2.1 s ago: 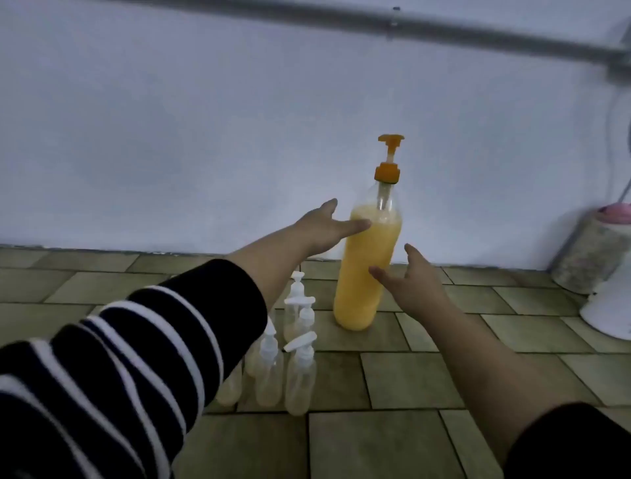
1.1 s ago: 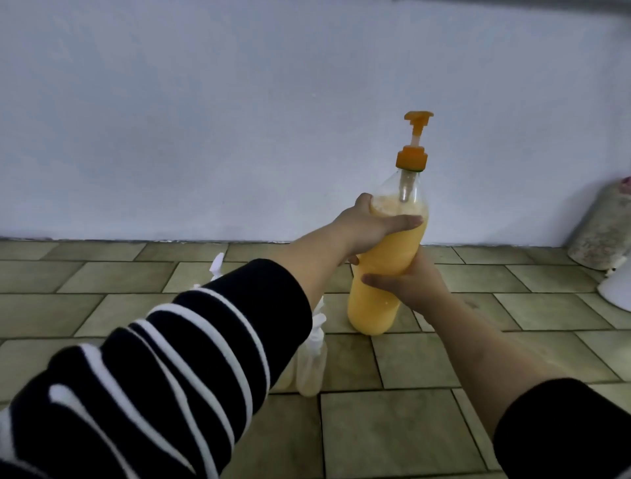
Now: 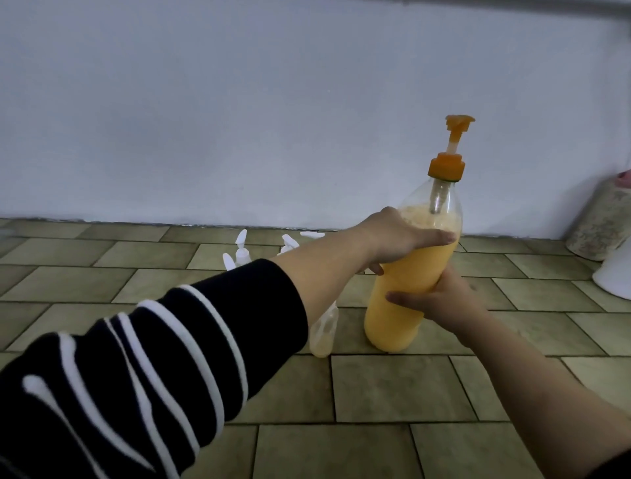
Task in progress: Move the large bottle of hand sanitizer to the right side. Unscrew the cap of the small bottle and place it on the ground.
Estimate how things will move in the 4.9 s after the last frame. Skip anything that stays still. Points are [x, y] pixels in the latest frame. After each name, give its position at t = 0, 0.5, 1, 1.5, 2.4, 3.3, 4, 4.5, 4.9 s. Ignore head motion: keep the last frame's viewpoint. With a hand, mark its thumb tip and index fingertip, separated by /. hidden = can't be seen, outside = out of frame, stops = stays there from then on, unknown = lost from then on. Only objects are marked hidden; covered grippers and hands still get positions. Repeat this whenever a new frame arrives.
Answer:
small clear bottle: [323, 332] [323, 332] [323, 332] [335, 329] [320, 335] [326, 349] stops
small clear bottle: [296, 322] [296, 322] [296, 322] [296, 322] [296, 322] [296, 322] [296, 322] [297, 315] [299, 306]
white pump cap: [328, 296] [328, 296] [328, 296] [345, 286] [331, 287] [388, 369] [367, 389] stops
white pump cap: [296, 291] [296, 291] [296, 291] [296, 291] [296, 291] [296, 291] [296, 291] [296, 290] [302, 271]
left hand: [454, 232]/[407, 221] [395, 217]/[381, 218] [241, 309]/[254, 302] [296, 352]/[289, 333] [337, 348]/[326, 341] [338, 368]/[320, 330] [300, 318]/[279, 287] [306, 304]/[289, 290] [313, 305]/[296, 288]
right hand: [385, 294]/[404, 252] [390, 317]/[424, 285] [319, 303]/[339, 277] [329, 289]/[344, 303] [318, 305]/[327, 285] [387, 371]/[385, 374] [366, 390]/[370, 383] [366, 362]/[365, 353] [281, 277]/[304, 272]

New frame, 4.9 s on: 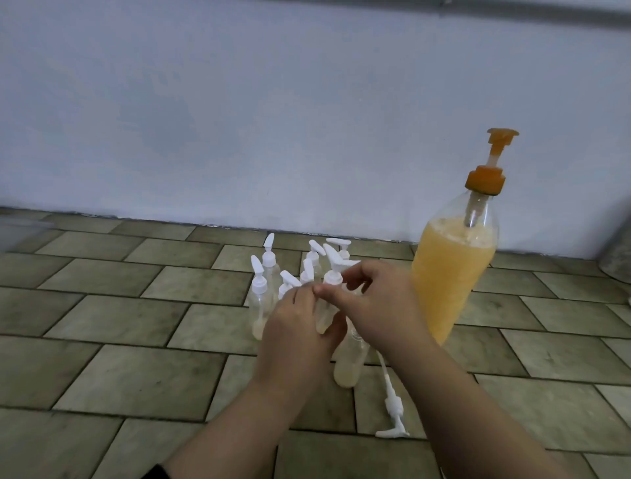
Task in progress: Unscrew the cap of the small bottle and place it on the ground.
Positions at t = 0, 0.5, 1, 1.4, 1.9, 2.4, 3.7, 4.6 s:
small clear bottle: [326, 312] [335, 313] [340, 308] [337, 302] [342, 298] [344, 294] [327, 329] [322, 334]
white pump cap: [333, 278] [342, 276] [348, 273] [346, 266] [350, 267] [350, 264] [409, 386] [414, 386]
left hand: [341, 312]/[324, 294] [352, 315]/[344, 286] [352, 314]/[341, 284] [351, 311]/[341, 281] [354, 311]/[343, 281] [351, 306]/[343, 278] [337, 335]/[320, 297] [302, 305]/[283, 301]
right hand: [313, 282]/[335, 279] [331, 290]/[351, 234] [336, 288]/[358, 239] [334, 280]/[345, 260] [340, 280]/[362, 229] [332, 276]/[344, 258] [414, 393]/[412, 399] [402, 400]/[404, 391]

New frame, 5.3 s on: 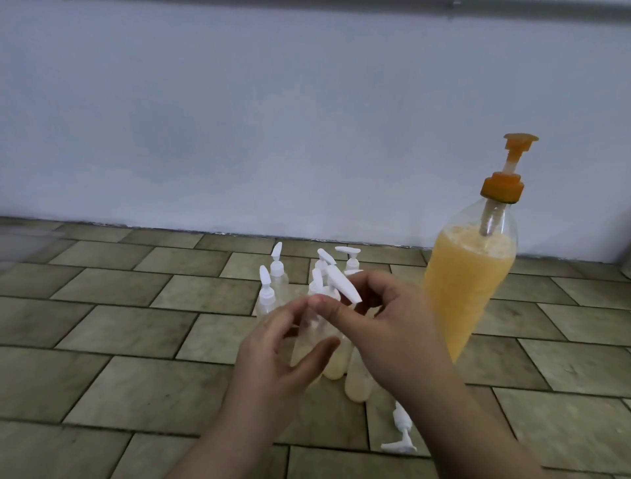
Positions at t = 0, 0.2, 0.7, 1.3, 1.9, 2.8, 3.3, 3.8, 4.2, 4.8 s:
small clear bottle: [309, 336] [309, 344] [313, 350] [314, 337] [321, 347] [307, 341] stops
small clear bottle: [265, 311] [265, 311] [265, 311] [265, 311] [265, 311] [265, 311] [268, 323] [266, 365] [280, 391] [277, 366]
white pump cap: [328, 291] [328, 300] [330, 305] [327, 300] [346, 307] [419, 421] [409, 412] stops
white pump cap: [267, 292] [267, 292] [267, 292] [267, 292] [267, 292] [267, 292] [268, 293] [288, 330] [309, 338] [295, 330]
left hand: [339, 342]/[327, 297] [338, 350]/[329, 308] [333, 362]/[329, 312] [331, 347]/[325, 307] [344, 349]/[342, 306] [315, 341]/[295, 311] [290, 320]/[269, 300] [298, 370]/[282, 326] [317, 428]/[309, 359] [306, 426]/[303, 350]
right hand: [311, 296]/[327, 292] [309, 303]/[328, 307] [316, 328]/[326, 301] [328, 310]/[338, 299] [323, 321]/[345, 256] [413, 429]/[409, 420] [417, 403]/[415, 400] [319, 356]/[325, 331] [286, 355]/[302, 352] [331, 351]/[364, 244]

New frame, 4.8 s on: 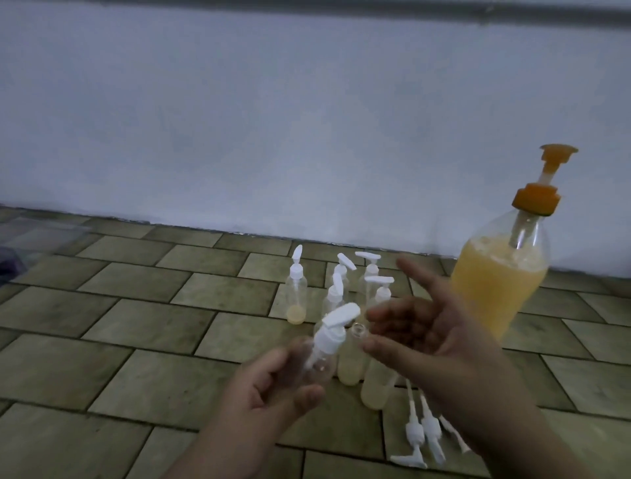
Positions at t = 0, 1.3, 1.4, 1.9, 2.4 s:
small clear bottle: [309, 370] [296, 348] stops
small clear bottle: [296, 299] [296, 299] [296, 299] [275, 249] [320, 279]
white pump cap: [330, 336] [450, 411] [448, 422] stops
white pump cap: [297, 269] [297, 269] [297, 269] [279, 204] [342, 237]
left hand: [334, 433]/[327, 354] [279, 292]/[265, 276] [297, 296]/[281, 270] [288, 239]/[278, 221] [347, 286]/[340, 254]
right hand: [360, 359]/[393, 251] [444, 403]/[435, 411] [462, 399]/[449, 403] [399, 271]/[401, 254] [320, 247]/[325, 229]

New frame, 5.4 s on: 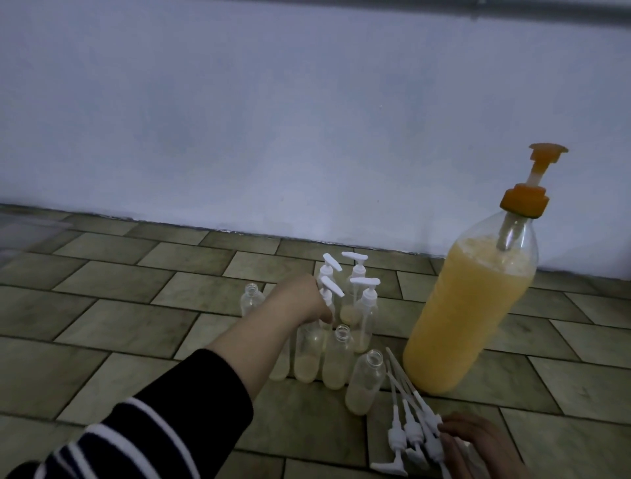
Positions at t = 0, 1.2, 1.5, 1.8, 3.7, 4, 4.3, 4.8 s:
small clear bottle: [324, 318] [332, 292] [335, 292] [339, 301] [293, 316] [293, 316] [293, 316] hidden
small clear bottle: hidden hidden hidden hidden [323, 300] [317, 269] [316, 232] [326, 316]
white pump cap: [327, 293] [353, 254] [359, 259] [385, 265] [440, 423] [442, 423] [440, 428] [440, 428]
white pump cap: [327, 269] [327, 269] [327, 269] [327, 269] [327, 269] [313, 234] [278, 184] [352, 241]
left hand: [332, 317]/[324, 302] [352, 300]/[348, 258] [352, 301]/[349, 263] [360, 318]/[367, 271] [336, 298]/[323, 279] [326, 258]/[313, 253] [301, 204]/[314, 211] [334, 279]/[355, 282]
right hand: [438, 427]/[412, 441] [350, 273]/[348, 242] [357, 281]/[372, 214] [359, 277]/[363, 224] [427, 447]/[414, 454] [460, 397]/[436, 414] [444, 283]/[472, 250] [331, 242]/[347, 257]

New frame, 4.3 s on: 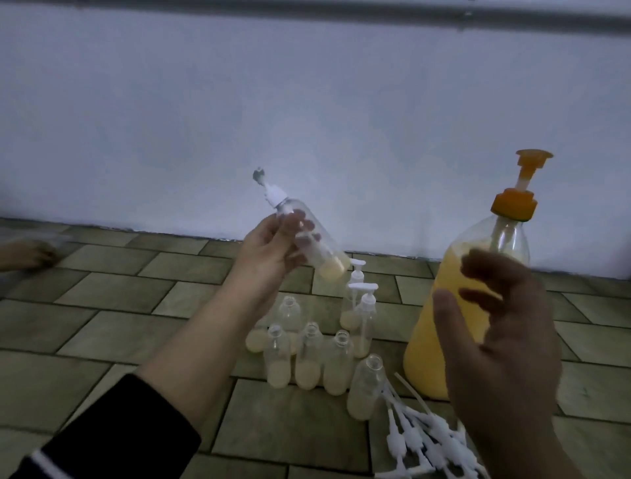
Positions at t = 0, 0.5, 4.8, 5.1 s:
small clear bottle: [314, 240] [327, 319] hidden [307, 302]
white pump cap: [275, 195] [347, 248] hidden hidden
left hand: [298, 213]/[311, 219] [332, 285]/[352, 288] unknown
right hand: [437, 287]/[463, 254] [328, 249]/[343, 263] unknown

